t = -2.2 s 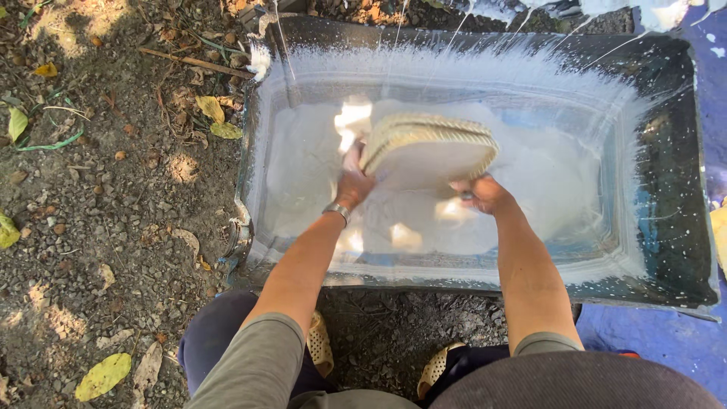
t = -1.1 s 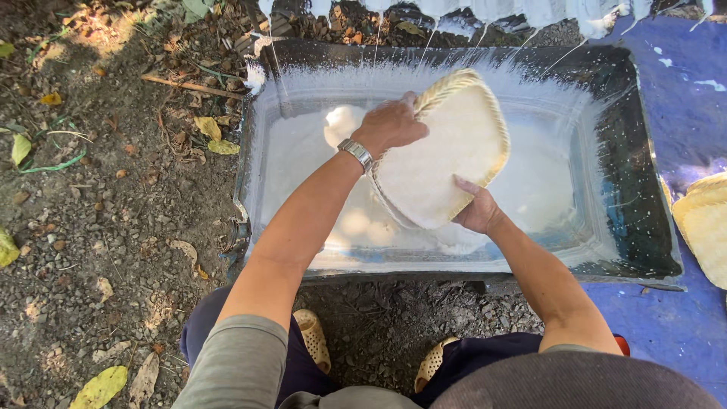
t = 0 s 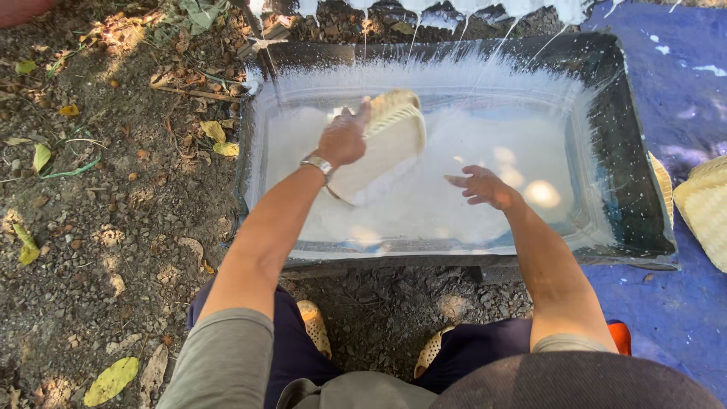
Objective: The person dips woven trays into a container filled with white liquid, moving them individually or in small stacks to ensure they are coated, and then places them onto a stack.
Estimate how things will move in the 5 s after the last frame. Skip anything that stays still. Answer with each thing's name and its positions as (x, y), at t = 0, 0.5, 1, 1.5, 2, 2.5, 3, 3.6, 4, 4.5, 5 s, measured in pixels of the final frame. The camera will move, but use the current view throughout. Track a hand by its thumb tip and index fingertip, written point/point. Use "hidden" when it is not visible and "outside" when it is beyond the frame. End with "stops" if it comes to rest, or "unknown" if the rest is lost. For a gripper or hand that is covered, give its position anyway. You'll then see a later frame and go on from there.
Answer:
stack of woven bamboo trays: (378, 145) (381, 124) (436, 150) outside outside hidden hidden hidden hidden hidden hidden
stack of woven bamboo trays: (661, 187) (661, 187) (661, 187) (661, 187) (661, 187) (661, 187) (661, 187) (661, 187) (633, 175) (663, 213) outside
left hand: (359, 139)/(364, 99) (334, 132)/(335, 111) (342, 179)/(332, 157) (336, 184)/(326, 167) (334, 181)/(324, 164) (360, 176)/(360, 145) (349, 184)/(343, 165) (335, 189)/(337, 176) (320, 198)/(324, 187) (337, 197)/(328, 177) (350, 190)/(342, 170)
right hand: (453, 181)/(466, 172) (427, 153)/(420, 140) (476, 150)/(465, 114) (610, 43)/outside (377, 8)/outside (411, 184)/(403, 152) (475, 138)/(472, 119) outside/(718, 221) (630, 202)/(614, 204) (664, 259)/(659, 243) outside

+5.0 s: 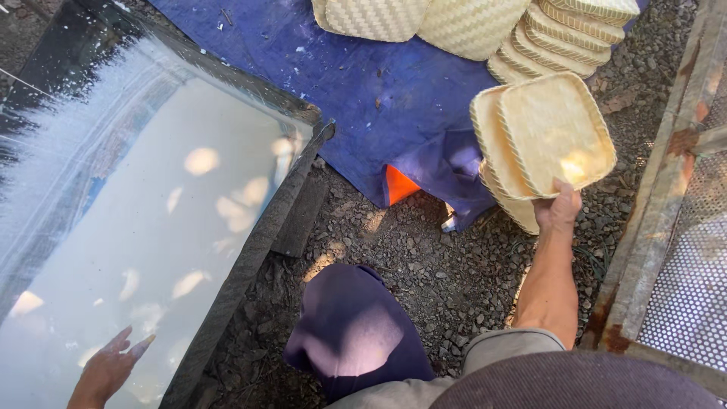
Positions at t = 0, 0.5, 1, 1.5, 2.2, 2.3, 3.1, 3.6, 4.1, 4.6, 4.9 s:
stack of woven bamboo trays: (545, 136) (548, 160) (554, 152) (559, 85) (83, 249) (114, 271) (185, 274) (174, 276) (183, 271) (184, 273) (176, 275)
left hand: (151, 337)/(129, 326) (156, 344)/(132, 335) (161, 345)/(141, 334) (150, 337)/(125, 325) outside/(78, 274) (28, 329)/(90, 287) (188, 324)/(183, 320) (132, 315)/(162, 302) (161, 305)/(183, 299) (156, 307)/(186, 293) (144, 316)/(176, 292)
right hand: (551, 183)/(563, 170) (539, 207)/(554, 215) (555, 186)/(567, 198) (549, 145)/(568, 126) (206, 186)/(196, 151) (192, 214)/(181, 183) (218, 226)/(225, 215) (212, 226)/(217, 215) (218, 240)/(216, 196) (210, 218)/(207, 192) (194, 227)/(190, 214)

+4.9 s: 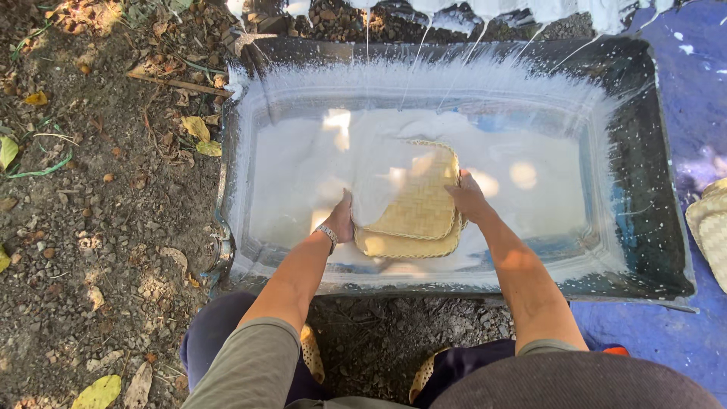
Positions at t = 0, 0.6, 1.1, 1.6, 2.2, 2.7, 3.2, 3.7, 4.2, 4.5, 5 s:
stack of woven bamboo trays: (407, 199) (388, 190) (431, 157) (434, 165) (437, 160) (389, 175) (452, 222) (473, 216) (553, 150) hidden hidden
left hand: (348, 189)/(371, 198) (357, 182)/(356, 182) (387, 168)/(382, 145) (390, 185)/(383, 163) (385, 179)/(378, 149) (369, 189)/(372, 190) (362, 205)/(353, 186) (364, 212)/(356, 189) (368, 197)/(351, 180) (333, 238)/(314, 222) (192, 368)/(183, 359)
right hand: (445, 186)/(448, 175) (423, 211)/(426, 211) (455, 171)/(451, 162) (469, 157)/(475, 133) (469, 178)/(470, 161) (424, 172)/(423, 164) (450, 193)/(443, 181) (516, 194)/(508, 181) (591, 147)/(585, 124) unknown

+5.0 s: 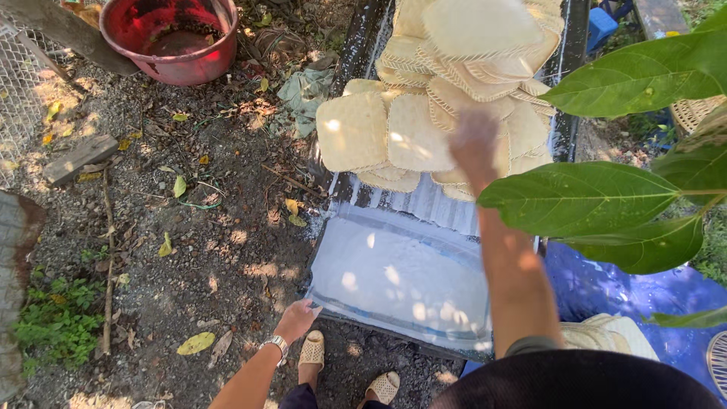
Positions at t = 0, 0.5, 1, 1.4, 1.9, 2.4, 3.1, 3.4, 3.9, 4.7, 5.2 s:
thick stack of woven bamboo trays: (591, 337) (591, 337) (591, 337) (591, 337) (591, 337) (591, 337) (591, 337) (572, 350) (574, 360) (454, 306) (408, 291)
left hand: (322, 309)/(313, 306) (386, 288)/(378, 272) (443, 252)/(432, 221) (430, 242)/(408, 215) (433, 287)/(407, 264) (485, 289)/(458, 264) (455, 287)/(439, 263) (442, 289)/(429, 267) (433, 286)/(422, 268) (400, 284)/(389, 282) (383, 285)/(374, 278)
right hand: (457, 137)/(460, 115) (423, 289)/(432, 276) (448, 266)/(458, 254) (473, 269)/(490, 255) (525, 317)/(533, 310) (557, 337)/(569, 331) (565, 351)/(599, 349) (569, 359)/(600, 356) (580, 371)/(607, 358) (456, 323)/(458, 305) (423, 313)/(427, 292)

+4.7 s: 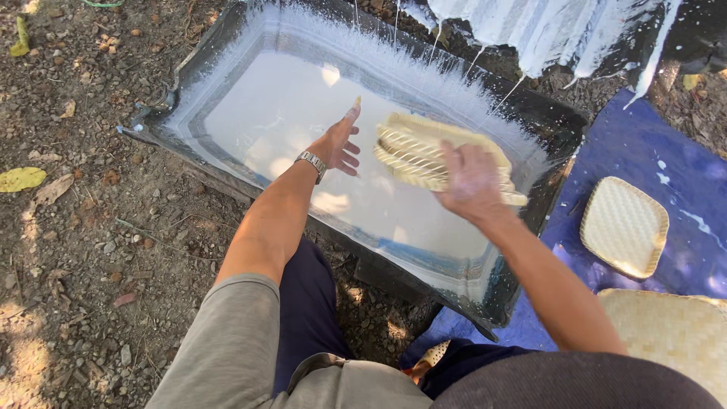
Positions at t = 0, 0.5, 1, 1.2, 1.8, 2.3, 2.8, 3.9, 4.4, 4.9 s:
thick stack of woven bamboo trays: (443, 159) (393, 169) (403, 166) (399, 160) (385, 161) (385, 164) (390, 168) (428, 137) (446, 141) (445, 155)
left hand: (357, 110)/(354, 131) (362, 163)/(355, 158) (358, 173)/(358, 170) (356, 175)/(353, 174) (353, 140)/(345, 141) (355, 156)/(361, 148) (361, 158)/(353, 168) (413, 134)/(390, 127) (444, 169)/(435, 120) (421, 178)/(435, 135)
right hand: (437, 186)/(446, 146) (403, 196)/(419, 170) (434, 177)/(455, 162) (430, 166)/(452, 152) (418, 179)/(417, 187) (425, 175)/(429, 189) (422, 186)/(421, 189) (452, 166)/(447, 167) (450, 176)/(431, 179) (446, 185)/(455, 181)

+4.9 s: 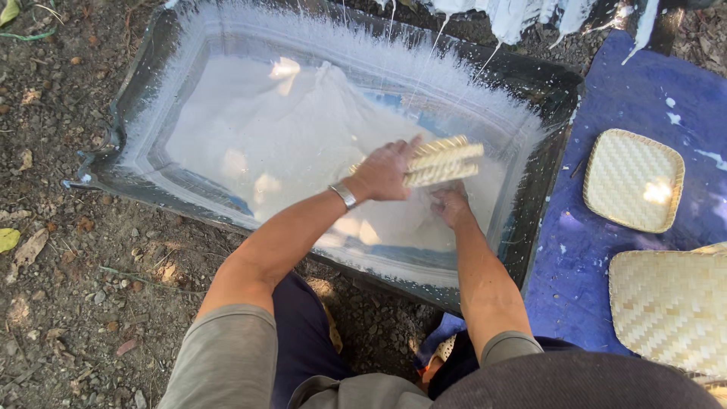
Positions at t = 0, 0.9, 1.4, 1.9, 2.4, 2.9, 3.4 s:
thick stack of woven bamboo trays: (432, 166) (404, 152) (400, 172) (412, 181) (418, 207) (408, 221) (416, 224)
left hand: (407, 190)/(417, 137) (363, 163)/(357, 151) (358, 205)/(349, 195) (327, 189)/(316, 181) (330, 152)/(315, 137) (323, 175)/(309, 158) (328, 176)/(320, 157)
right hand: (436, 180)/(445, 172) (431, 163)/(458, 130) (379, 175)/(370, 125) (428, 177)/(428, 123) (452, 208)/(431, 156) (444, 225)/(424, 175) (448, 227)/(423, 178)

